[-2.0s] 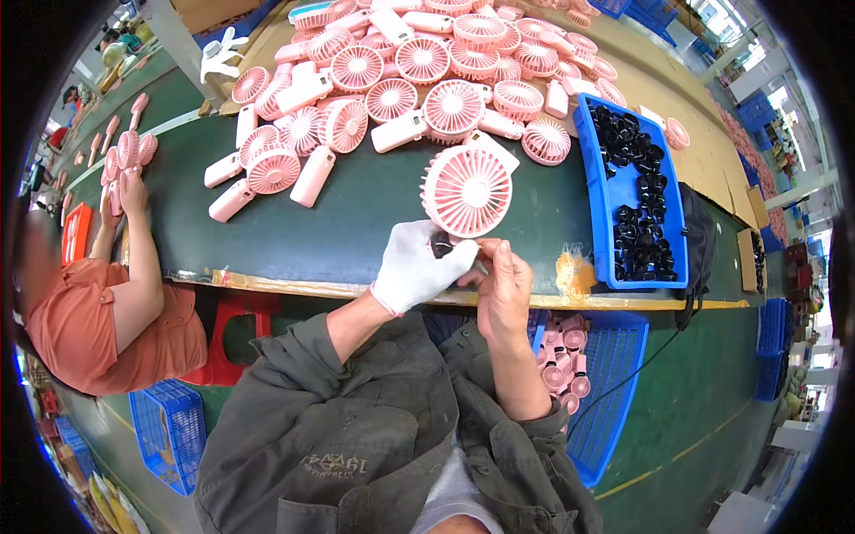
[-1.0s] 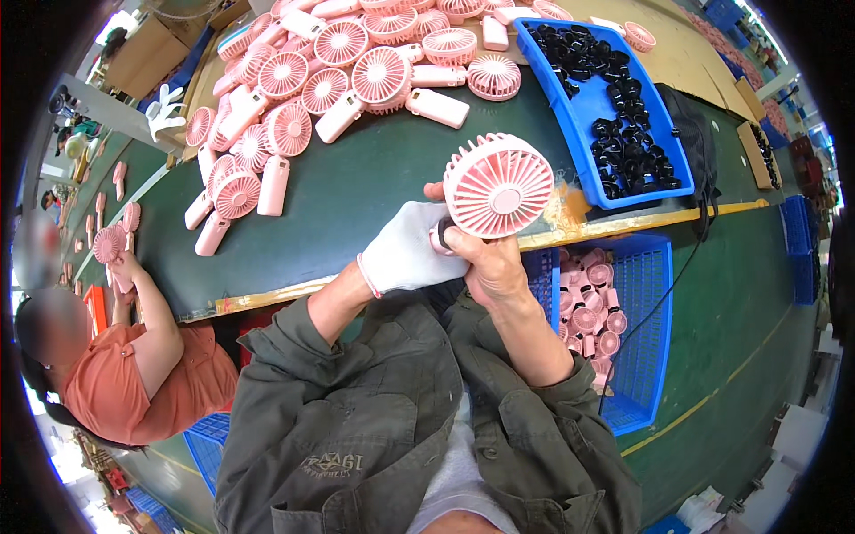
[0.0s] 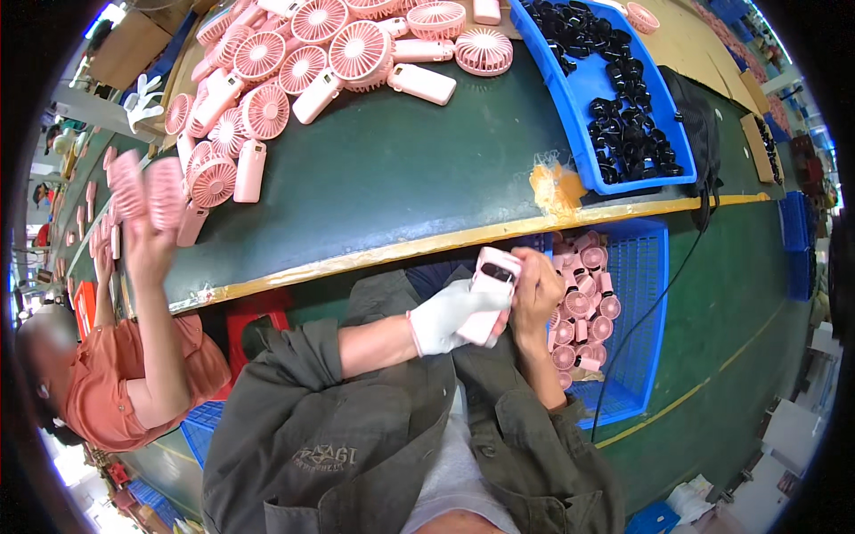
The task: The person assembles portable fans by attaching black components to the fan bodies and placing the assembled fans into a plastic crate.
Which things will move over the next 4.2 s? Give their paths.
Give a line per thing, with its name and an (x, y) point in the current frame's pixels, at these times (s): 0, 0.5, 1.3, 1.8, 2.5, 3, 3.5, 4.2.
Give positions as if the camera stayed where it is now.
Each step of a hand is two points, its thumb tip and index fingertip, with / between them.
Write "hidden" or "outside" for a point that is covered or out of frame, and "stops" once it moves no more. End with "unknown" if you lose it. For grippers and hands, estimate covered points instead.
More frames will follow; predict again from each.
pink handheld fan: (492, 287) (509, 269) (512, 329) (482, 312) hidden hidden hidden hidden
pink handheld fan: hidden (360, 164) (360, 164) (360, 164) (390, 147) (447, 195) (451, 198) (389, 153)
black plastic cap: (497, 272) (509, 251) hidden hidden hidden hidden hidden hidden
black plastic cap: hidden hidden hidden hidden hidden hidden (640, 89) (494, 212)
left hand: (506, 297)/(509, 298) (526, 273)/(533, 266) (501, 343)/(490, 320) (486, 322)/(468, 306) (383, 189)/(366, 171) (452, 218)/(422, 202) (453, 216)/(421, 199) (413, 187)/(412, 184)
right hand: (533, 260)/(524, 253) (547, 304)/(545, 280) (516, 306)/(517, 304) (486, 297)/(489, 294) (634, 127)/(638, 131) (617, 77)/(622, 77) (638, 92)/(645, 81) (488, 225)/(499, 200)

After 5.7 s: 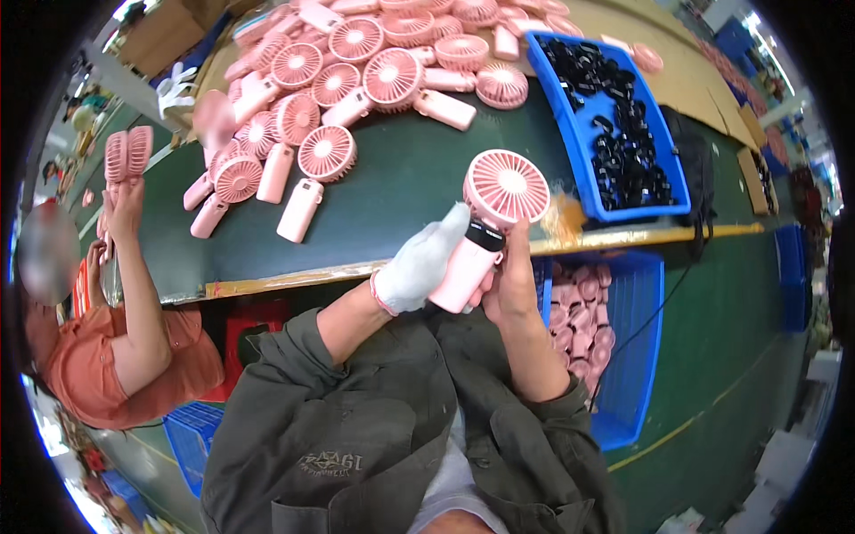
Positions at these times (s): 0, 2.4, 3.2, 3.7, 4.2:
pink handheld fan: (318, 175) (441, 204) (466, 224) (407, 200) (407, 203)
black plastic cap: hidden hidden (546, 242) (428, 216) (389, 231)
left hand: (458, 201)/(490, 254) (433, 237)/(409, 198) (468, 250)/(436, 245) (405, 219)/(432, 232) (397, 224)/(414, 251)
right hand: (523, 217)/(473, 230) (609, 110)/(608, 111) (543, 231)/(542, 229) (441, 218)/(441, 208) (403, 258)/(405, 248)

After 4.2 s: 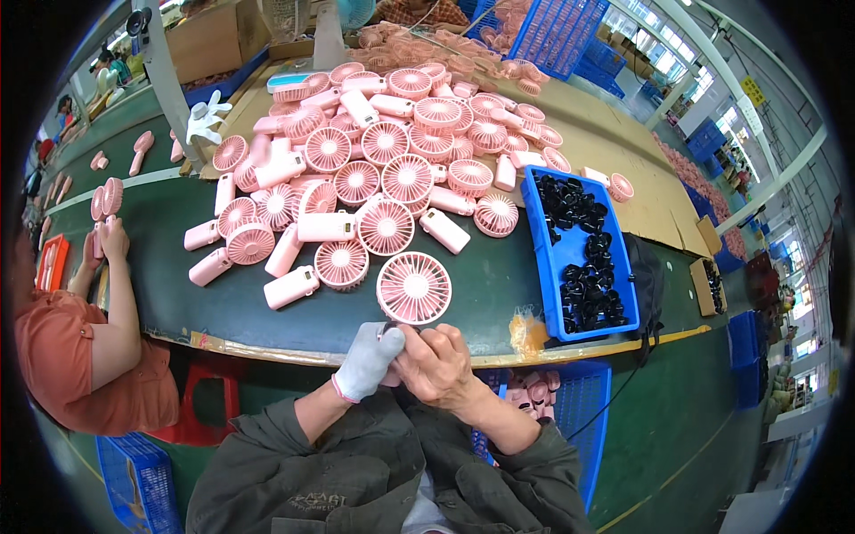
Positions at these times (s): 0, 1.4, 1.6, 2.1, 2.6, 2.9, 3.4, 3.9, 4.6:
pink handheld fan: (407, 307) (502, 353) (525, 371) (552, 402) hidden hidden hidden hidden hidden
pink handheld fan: (322, 272) (322, 272) (322, 272) (322, 272) (305, 270) (370, 280) (431, 294) (432, 295) (416, 301)
black plastic cap: (390, 328) (483, 367) (510, 376) hidden hidden hidden hidden hidden hidden
left hand: (399, 325)/(406, 347) (462, 354)/(475, 390) (492, 384)/(487, 369) (339, 299)/(322, 281) (308, 280)/(287, 276) (373, 299)/(346, 288) (429, 312)/(404, 294) (429, 314)/(402, 299) (417, 307)/(426, 322)
right hand: (400, 354)/(405, 346) (465, 378)/(465, 337) (505, 395)/(478, 333) (541, 392)/(533, 390) (568, 348)/(566, 347) (582, 251)/(589, 246) (592, 247)/(595, 234) (604, 264)/(611, 254) (483, 324)/(481, 318)

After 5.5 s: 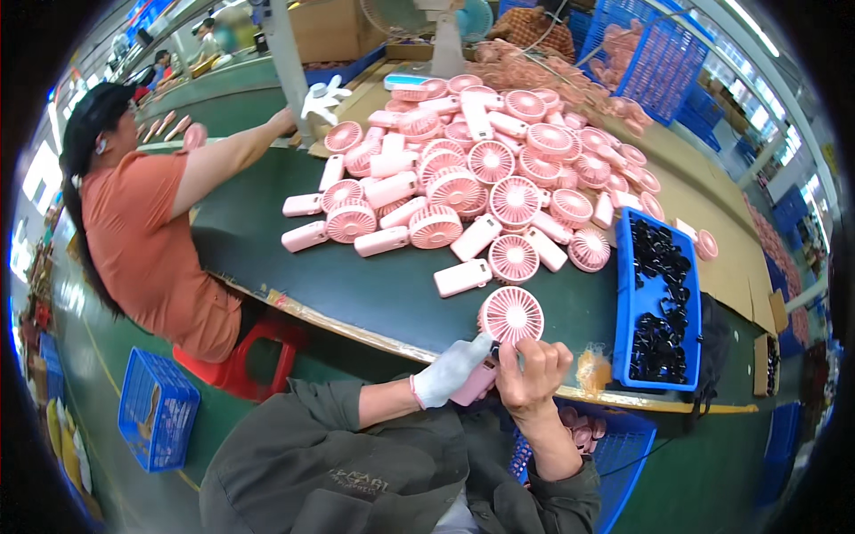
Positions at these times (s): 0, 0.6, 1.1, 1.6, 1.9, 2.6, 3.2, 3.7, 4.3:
pink handheld fan: (500, 336) (497, 334) (485, 342) (533, 342) (559, 372) (565, 372) (578, 391) (582, 463) hidden
pink handheld fan: (493, 266) (493, 266) (493, 266) (493, 266) (493, 266) (493, 266) (493, 266) (525, 272) (530, 300)
black plastic cap: (494, 351) (482, 349) (465, 357) (525, 357) (537, 375) (553, 378) (552, 395) hidden hidden
left hand: (486, 329)/(496, 371) (493, 351)/(488, 367) (487, 362)/(487, 375) (509, 326)/(529, 366) (532, 354)/(524, 387) (528, 352)/(545, 391) (530, 393)/(534, 389) (483, 315)/(483, 283) (488, 311)/(488, 286)
right hand: (513, 349)/(510, 344) (485, 367)/(494, 354) (514, 379)/(522, 373) (545, 345)/(517, 334) (534, 377)/(542, 342) (583, 381)/(541, 351) (541, 397)/(540, 357) (582, 457)/(576, 441) (663, 343)/(662, 348)

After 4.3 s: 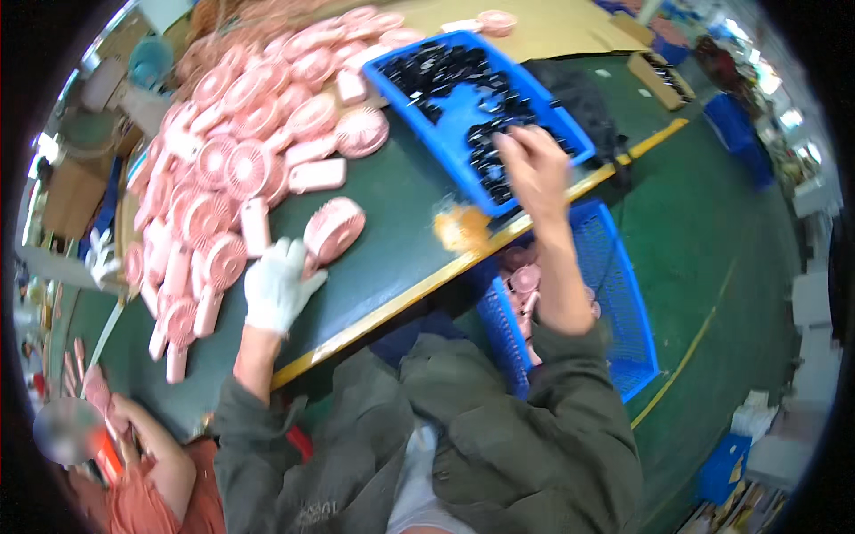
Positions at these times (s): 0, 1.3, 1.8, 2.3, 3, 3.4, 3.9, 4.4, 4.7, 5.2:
pink handheld fan: (323, 242) (298, 288) (310, 295) (358, 279) (418, 290) (420, 280) (416, 279) (511, 307) (545, 312) hidden
pink handheld fan: hidden (315, 261) (315, 261) (315, 261) (315, 261) (315, 261) (315, 261) (315, 261) (319, 262) (362, 262)
black plastic cap: hidden (355, 334) (324, 331) (358, 309) (401, 315) (407, 303) (401, 297) (489, 318) hidden hidden
left hand: (321, 275)/(298, 260) (292, 320)/(314, 303) (338, 323)/(335, 318) (358, 294)/(381, 306) (374, 288)/(413, 323) (379, 281)/(415, 315) (423, 335)/(421, 336) (407, 341)/(392, 308) (319, 296)/(292, 270) (360, 293)/(336, 274)
right hand: (501, 143)/(507, 148) (357, 350)/(355, 327) (348, 332)/(339, 330) (398, 284)/(372, 306) (404, 306)/(390, 286) (413, 296)/(388, 283) (409, 293)/(385, 294) (470, 322)/(471, 299) (529, 313)/(530, 311) (483, 101)/(485, 98)

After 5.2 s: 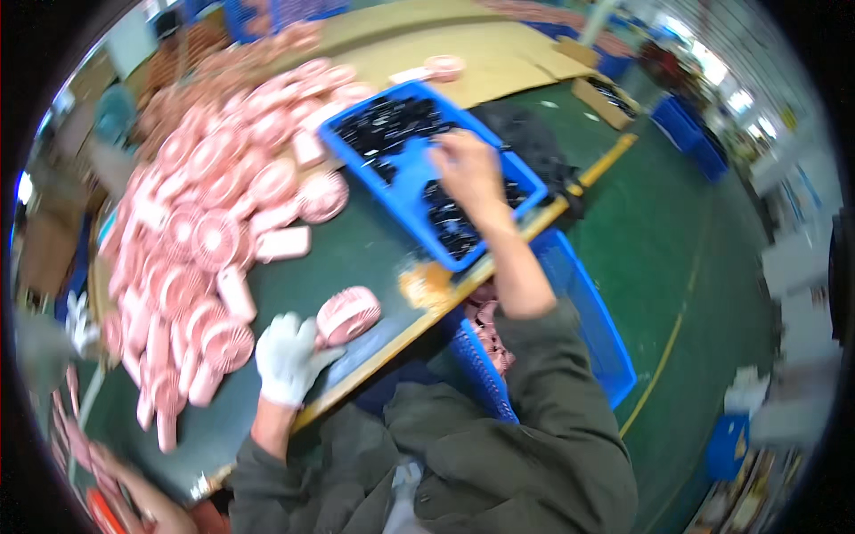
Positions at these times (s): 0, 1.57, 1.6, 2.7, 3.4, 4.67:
pink handheld fan: (334, 324) (270, 353) (269, 351) (321, 336) (365, 332) hidden
pink handheld fan: (220, 360) (220, 360) (220, 360) (220, 360) (220, 360) (291, 344)
black plastic cap: hidden (331, 377) (330, 375) (325, 377) (359, 354) hidden
left hand: (336, 354)/(311, 339) (315, 379)/(302, 359) (318, 378)/(301, 358) (344, 369)/(337, 360) (328, 340)/(376, 363) (291, 367)/(266, 357)
right hand: (435, 155)/(437, 151) (334, 398)/(325, 382) (334, 395)/(326, 377) (352, 357)/(346, 372) (363, 338)/(346, 350) (462, 245)/(463, 248)

